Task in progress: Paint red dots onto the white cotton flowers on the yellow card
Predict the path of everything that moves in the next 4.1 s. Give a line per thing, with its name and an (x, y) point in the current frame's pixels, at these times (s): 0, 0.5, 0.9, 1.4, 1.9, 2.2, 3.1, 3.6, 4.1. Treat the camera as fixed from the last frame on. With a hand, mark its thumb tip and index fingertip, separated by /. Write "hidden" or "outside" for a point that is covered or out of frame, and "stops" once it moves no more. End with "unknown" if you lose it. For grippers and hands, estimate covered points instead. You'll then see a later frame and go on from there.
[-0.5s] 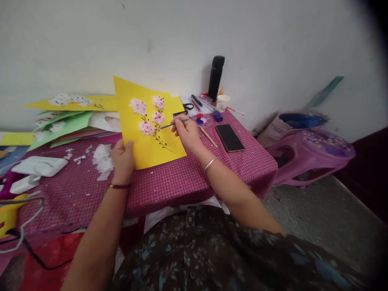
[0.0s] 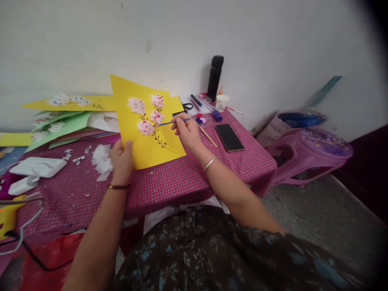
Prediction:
yellow card with pink-dotted cotton flowers: (147, 125) (150, 126) (141, 118) (46, 75) (72, 127) (111, 102) (164, 133) (167, 130) (167, 130)
thin blue paintbrush: (172, 122) (175, 119) (182, 112) (195, 124) (189, 133) (189, 133) (204, 133) (178, 159) (138, 156)
left hand: (131, 141)/(132, 143) (134, 142)/(134, 142) (113, 126)/(117, 127) (65, 106)/(60, 106) (72, 156)/(68, 159) (105, 123)/(103, 121) (144, 137)/(136, 127) (180, 161)/(188, 162) (152, 158)/(152, 166)
right hand: (174, 117)/(171, 123) (179, 112)/(176, 118) (192, 108)/(193, 112) (206, 117)/(205, 124) (204, 127)/(203, 131) (207, 127)/(205, 133) (221, 128)/(220, 137) (184, 167)/(177, 173) (224, 149)/(232, 135)

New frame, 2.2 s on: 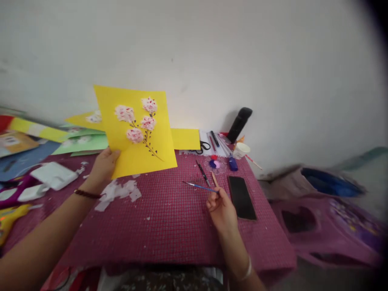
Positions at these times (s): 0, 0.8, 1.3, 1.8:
yellow card with pink-dotted cotton flowers: (137, 131) (175, 172) (179, 174) (179, 174)
thin blue paintbrush: (200, 187) (216, 196) (181, 223) (141, 202)
left hand: (124, 152)/(124, 147) (154, 176)/(150, 161) (182, 220)/(191, 216) (154, 208)/(152, 215)
right hand: (220, 189)/(217, 192) (236, 204)/(232, 208) (184, 241)/(175, 241) (233, 208)/(245, 194)

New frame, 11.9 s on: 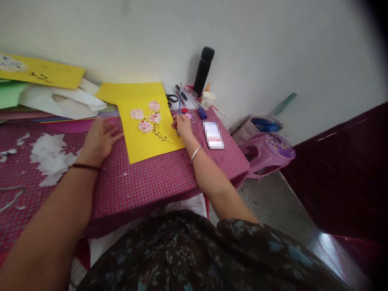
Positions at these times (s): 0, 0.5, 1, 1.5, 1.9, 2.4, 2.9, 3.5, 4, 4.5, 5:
yellow card with pink-dotted cotton flowers: (149, 128) (149, 132) (142, 132) (132, 131) (132, 132) (132, 144) (141, 146) stops
thin blue paintbrush: hidden (177, 103) (174, 105) (164, 111) (180, 96) (177, 98) (196, 86) (195, 101) (195, 103) (190, 120) (187, 122)
black pen: hidden (165, 128) (165, 128) (168, 135) (176, 131) stops
left hand: (105, 117)/(110, 121) (125, 132)/(126, 132) (112, 132)/(111, 131) (104, 132)/(104, 132) (103, 131)/(104, 132) (103, 130)/(105, 130) (113, 138)/(112, 139) (119, 140)/(115, 141) stops

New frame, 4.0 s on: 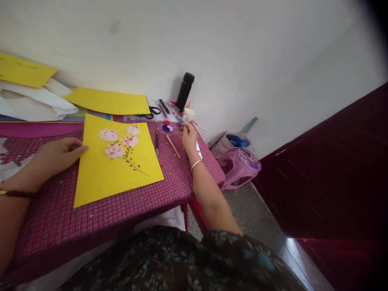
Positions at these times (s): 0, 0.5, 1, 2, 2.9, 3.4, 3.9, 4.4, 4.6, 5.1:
thin blue paintbrush: (177, 117) (172, 132) (168, 134) hidden hidden hidden hidden hidden hidden hidden
black pen: (157, 143) (157, 143) (157, 143) (157, 143) (157, 143) (157, 143) (157, 143) (158, 140) (158, 141) (186, 121)
wooden stick tool: (173, 146) (173, 146) (173, 146) (169, 139) (176, 130) (174, 133) (177, 132) (160, 140) (160, 140) (187, 121)
right hand: (185, 128)/(179, 124) (179, 135)/(174, 133) (177, 137)/(173, 138) (168, 140)/(169, 139) (175, 135)/(176, 134) (180, 138)/(177, 136) (179, 136)/(180, 134) (156, 145)/(160, 145) (160, 146)/(161, 145) (188, 130)/(187, 131)

